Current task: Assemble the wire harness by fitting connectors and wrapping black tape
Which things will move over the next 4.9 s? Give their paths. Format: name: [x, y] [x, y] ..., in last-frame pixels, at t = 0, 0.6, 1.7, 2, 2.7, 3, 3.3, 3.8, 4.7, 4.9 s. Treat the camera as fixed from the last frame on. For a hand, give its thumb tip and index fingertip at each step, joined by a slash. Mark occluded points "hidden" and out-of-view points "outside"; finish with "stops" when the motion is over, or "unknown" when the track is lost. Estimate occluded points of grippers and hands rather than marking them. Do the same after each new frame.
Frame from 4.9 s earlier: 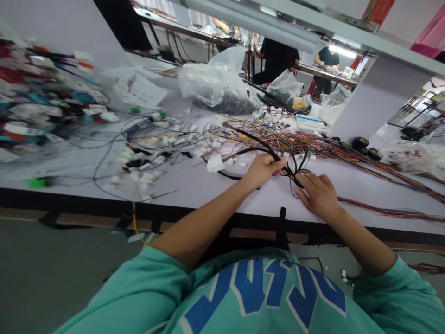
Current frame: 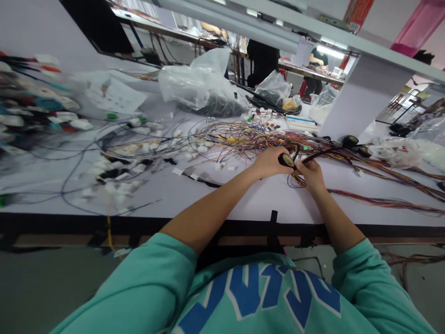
wire harness with black-taped branches and white connectors: [301, 164] [290, 168] [282, 172] [281, 172] [283, 176] [286, 174] [284, 171] [289, 173] [292, 175] [290, 164]
roll of black tape: [286, 161] [295, 178] hidden hidden [304, 166] [303, 168] [282, 166] stops
left hand: [292, 171]/[290, 160] [290, 174]/[288, 177] [285, 177]/[287, 180] [283, 178]/[285, 180] [283, 174]/[284, 170] [285, 172]/[284, 172] [282, 164]/[278, 176] [283, 156]/[279, 164] [287, 182]/[286, 176] [288, 171]/[288, 168]
right hand: [295, 161]/[298, 164] [283, 165]/[289, 169] [288, 174]/[287, 174] [282, 172]/[281, 172] [302, 168]/[299, 164] [303, 165]/[299, 161] [286, 178]/[285, 181] [289, 173]/[287, 180] [297, 171]/[296, 183] [308, 185]/[298, 174]

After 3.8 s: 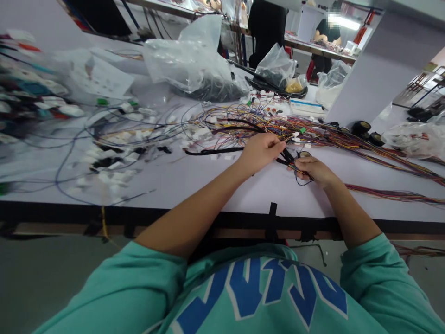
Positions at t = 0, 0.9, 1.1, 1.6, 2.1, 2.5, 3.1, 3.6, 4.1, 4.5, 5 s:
wire harness with black-taped branches and white connectors: [291, 163] [293, 165] [292, 153] [301, 123] [291, 136] [289, 154] [295, 188] [298, 189] [298, 193] [289, 192] [289, 198]
left hand: [284, 143]/[279, 153] [288, 173]/[288, 166] [289, 161]/[290, 157] [290, 125]/[288, 124] unknown
right hand: [290, 163]/[289, 171] [298, 161]/[297, 174] [311, 176]/[300, 164] [323, 152]/[326, 157] [343, 149]/[340, 150] [322, 161]/[322, 165] [299, 187]/[298, 188] [297, 188]/[299, 189] [308, 199]/[305, 190] [293, 195]/[292, 191] [293, 201]/[292, 199]

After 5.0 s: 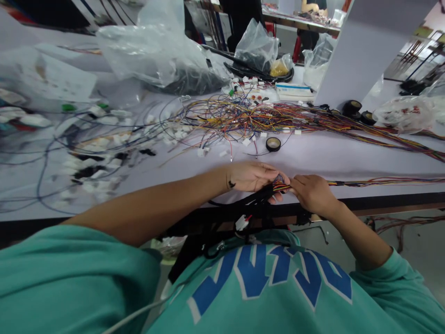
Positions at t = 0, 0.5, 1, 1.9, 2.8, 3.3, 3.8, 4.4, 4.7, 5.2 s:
wire harness with black-taped branches and white connectors: [281, 186] [283, 186] [287, 184] [286, 187] [284, 187] [286, 190] [286, 190] [287, 181] [290, 184] [292, 189]
roll of black tape: [273, 144] [273, 144] [273, 144] [273, 144] [273, 144] [273, 144] [269, 144] [285, 130] [298, 212] [321, 211]
left hand: [280, 178]/[286, 184] [287, 181]/[283, 180] [287, 183]/[283, 183] [282, 192]/[282, 194] [289, 184]/[284, 186] [289, 188]/[284, 192] [284, 190]/[282, 192] [287, 179]/[284, 181] [288, 181]/[287, 182] [290, 187]/[290, 188]
right hand: [286, 188]/[286, 186] [286, 188]/[287, 187] [285, 190]/[286, 186] [285, 189]/[286, 192] [286, 187]/[288, 192] [294, 165]/[285, 162] [276, 148]/[259, 144] [289, 132]/[285, 136] [304, 199]/[301, 203] [327, 204]/[322, 205]

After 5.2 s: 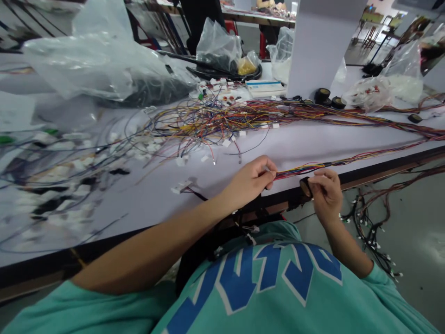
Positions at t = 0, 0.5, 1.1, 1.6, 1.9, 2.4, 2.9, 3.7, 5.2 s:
roll of black tape: [306, 188] [287, 191] [288, 189] [277, 195] [277, 196] [276, 187] [279, 177] [283, 163] [269, 163]
left hand: [275, 174]/[275, 175] [276, 176]/[274, 183] [275, 181]/[275, 185] [271, 182]/[275, 187] [273, 188]/[275, 190] [270, 178]/[277, 173] [273, 172]/[276, 177] [276, 169]/[276, 171] [273, 175]/[274, 170]
right hand: [311, 183]/[306, 183] [288, 183]/[279, 186] [288, 181]/[282, 182] [280, 180]/[279, 180] [279, 179]/[280, 167] [285, 179]/[287, 161] [274, 175]/[278, 172] [292, 179]/[289, 177] [276, 181]/[273, 168]

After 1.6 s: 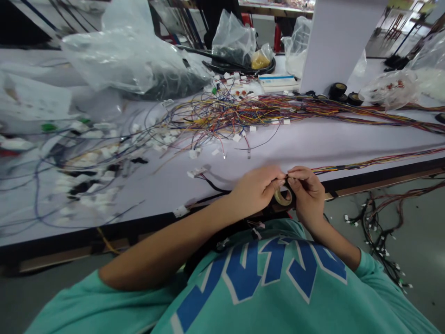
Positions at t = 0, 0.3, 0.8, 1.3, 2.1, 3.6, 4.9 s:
wire harness with black-taped branches and white connectors: [286, 176] [287, 175] [289, 171] [288, 170] [281, 166] [279, 174] [275, 175]
roll of black tape: [284, 195] [284, 195] [283, 185] [287, 176] [292, 162] [278, 160] [276, 162]
left hand: [278, 180]/[282, 185] [280, 186]/[282, 188] [277, 176]/[285, 171] [281, 170]/[284, 175] [285, 167]/[285, 169] [281, 174]/[282, 168] [273, 175]/[274, 169]
right hand: [288, 179]/[287, 179] [287, 178]/[288, 165] [293, 178]/[296, 159] [281, 173]/[286, 170] [300, 178]/[298, 176] [284, 179]/[282, 166] [285, 183]/[282, 181]

